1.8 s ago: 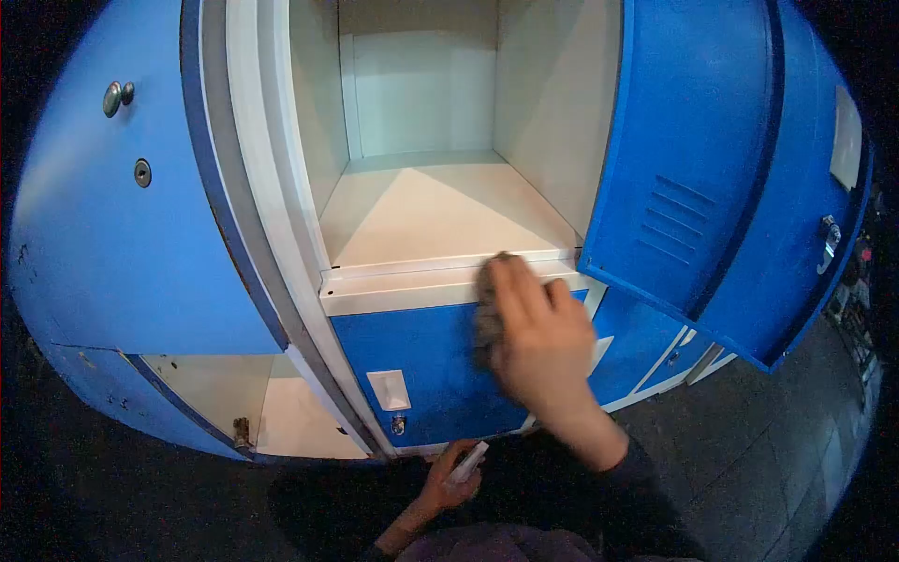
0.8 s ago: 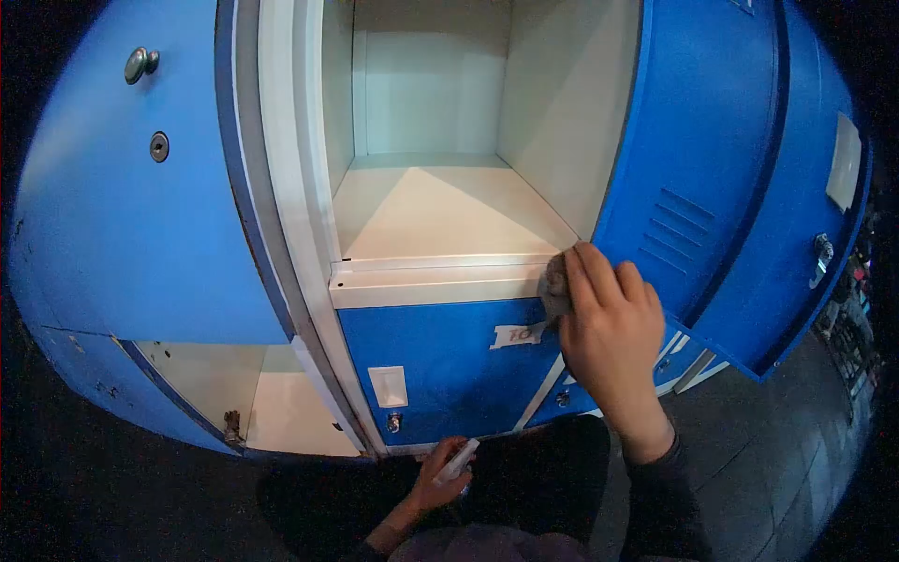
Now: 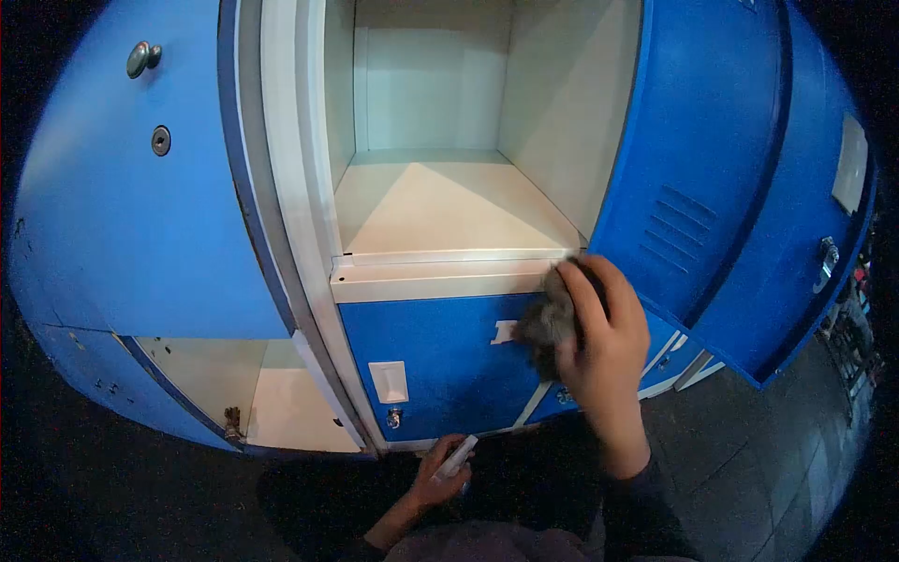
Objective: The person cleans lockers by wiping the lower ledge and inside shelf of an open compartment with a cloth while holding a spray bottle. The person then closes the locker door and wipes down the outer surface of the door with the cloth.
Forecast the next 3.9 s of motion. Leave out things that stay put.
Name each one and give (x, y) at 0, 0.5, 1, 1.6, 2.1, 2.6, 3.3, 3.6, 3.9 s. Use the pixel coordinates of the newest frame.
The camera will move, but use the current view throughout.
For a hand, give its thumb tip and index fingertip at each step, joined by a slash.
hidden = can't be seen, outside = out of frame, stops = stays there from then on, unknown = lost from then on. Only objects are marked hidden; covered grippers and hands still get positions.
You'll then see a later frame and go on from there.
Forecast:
gray-brown cleaning cloth: (551, 320) (531, 319) (653, 406) (534, 482) (476, 411) (521, 390) (543, 458) (548, 458) (555, 457)
clear spray bottle: (454, 462) (458, 461) (470, 464) (463, 468) (458, 467) (470, 463) (437, 486) (431, 489) (463, 429)
blue locker door number 7: (737, 185) (737, 185) (739, 184) (636, 134) (506, 55) (500, 51) stops
left hand: (467, 468)/(463, 439) (471, 465)/(468, 437) (482, 469)/(481, 440) (479, 473)/(471, 450) (473, 476)/(464, 453) (481, 472)/(474, 444) (454, 487)/(433, 423) (449, 493)/(418, 420) (482, 424)/(446, 328)
right hand: (563, 325)/(565, 265) (548, 323)/(546, 268) (702, 380)/(699, 337) (541, 394)/(558, 345) (466, 362)/(498, 273) (517, 330)/(516, 268) (532, 436)/(518, 425) (531, 430)/(517, 421) (544, 416)/(528, 406)

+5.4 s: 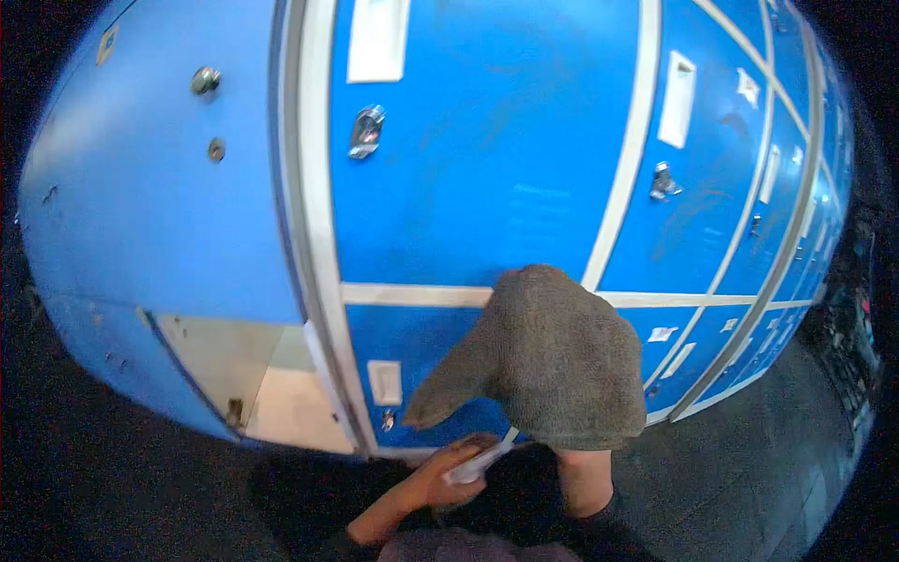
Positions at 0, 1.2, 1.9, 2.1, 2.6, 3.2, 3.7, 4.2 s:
gray-brown cleaning cloth: (548, 358) (485, 479) (634, 393) (704, 238) (531, 221) (558, 18) (467, 144) outside
clear spray bottle: (475, 468) (385, 463) (436, 468) (449, 475) (440, 464) (429, 449) (438, 456) (429, 460)
left hand: (483, 476)/(491, 443) (441, 484)/(465, 460) (443, 475)/(448, 443) (455, 485)/(459, 458) (457, 484)/(452, 451) (438, 460)/(434, 434) (442, 468)/(446, 441) (437, 467)/(441, 439)
right hand: (600, 374)/(577, 353) (477, 454)/(451, 449) (609, 375)/(608, 352) (682, 210)/(715, 190) (502, 273)/(482, 216) (499, 62)/outside (464, 199)/(425, 141) (450, 31)/outside

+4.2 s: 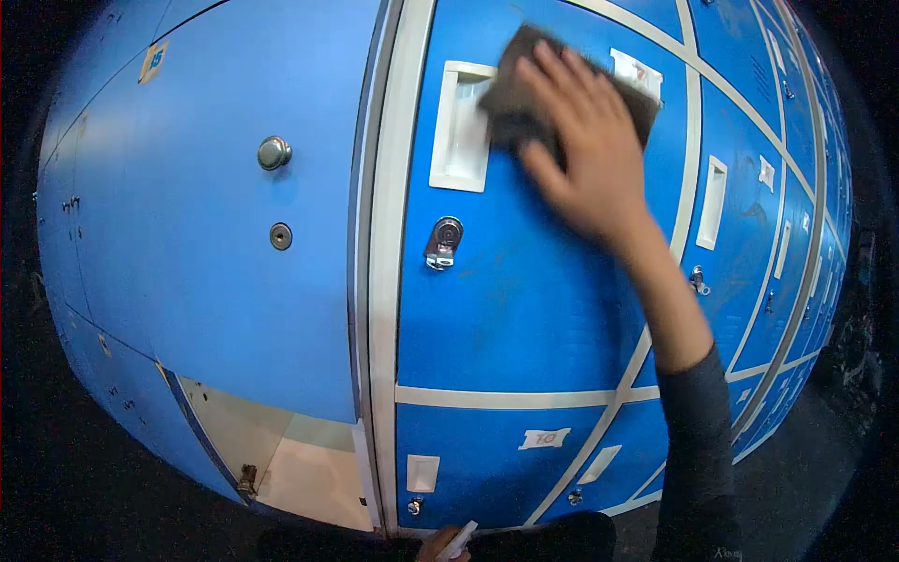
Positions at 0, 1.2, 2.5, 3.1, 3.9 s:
gray-brown cleaning cloth: (559, 101) (529, 348) (573, 350) (667, 177) (596, 77)
right hand: (529, 143)/(524, 64) (511, 397)/(493, 339) (562, 389)/(540, 343) (643, 179)/(676, 128) (566, 49)/outside

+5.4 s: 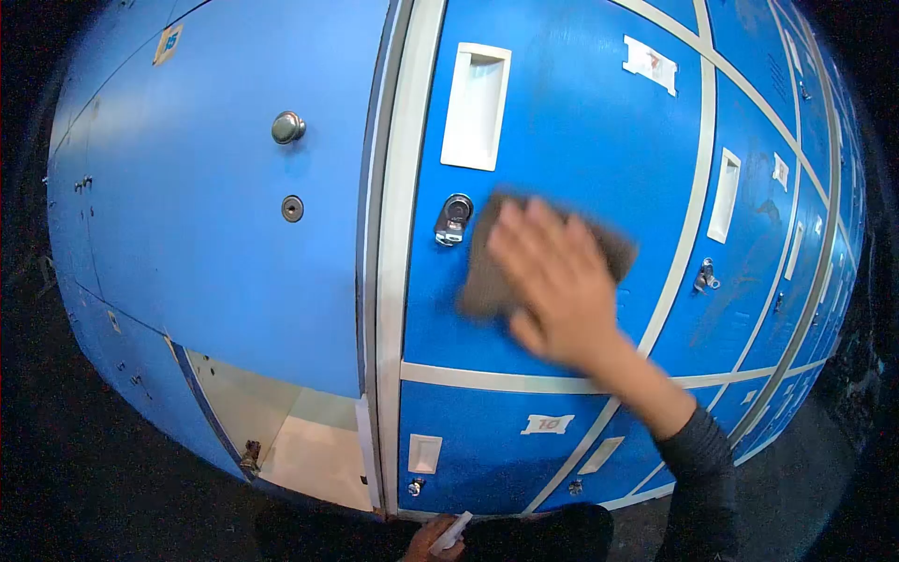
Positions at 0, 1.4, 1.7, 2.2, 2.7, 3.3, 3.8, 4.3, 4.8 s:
gray-brown cleaning cloth: (537, 256) (498, 349) (559, 46) (539, 248) (639, 139) (624, 301) (581, 444) (533, 480) (464, 528)
clear spray bottle: (451, 535) (451, 535) (449, 534) (447, 537) (448, 535) (459, 529) (475, 499) (462, 496) (332, 459)
left hand: (460, 539)/(462, 509) (460, 539)/(463, 513) (458, 540)/(461, 514) (458, 535)/(462, 511) (455, 536)/(459, 517) (467, 536)/(465, 498) (487, 502)/(481, 462) (478, 501)/(464, 466) (352, 445)/(359, 384)
right hand: (515, 312)/(496, 234) (499, 390)/(454, 353) (539, 37)/outside (508, 293)/(513, 210) (632, 153)/(627, 88) (599, 334)/(616, 269) (557, 477)/(565, 450) (542, 482)/(524, 476) (493, 522)/(487, 506)

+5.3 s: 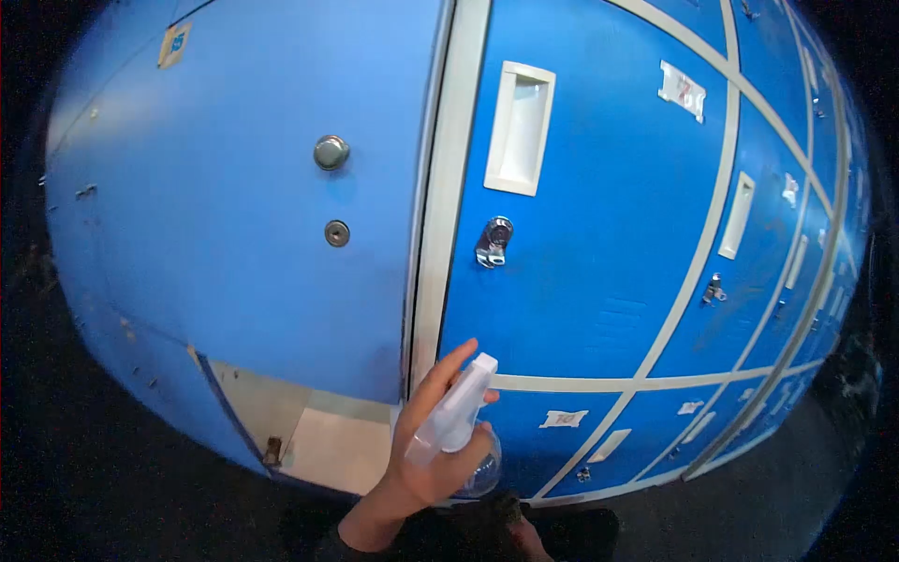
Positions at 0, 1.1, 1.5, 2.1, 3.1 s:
gray-brown cleaning cloth: (506, 513) (589, 252) (617, 31) (575, 270) (656, 176)
clear spray bottle: (464, 429) (465, 523) (467, 517) stops
left hand: (484, 425)/(470, 342) (471, 526)/(470, 497) (476, 524)/(471, 494) stops
right hand: (532, 518)/(513, 506) (565, 299)/(548, 247) (591, 44)/outside (560, 316)/(540, 259) (635, 216)/(651, 143)

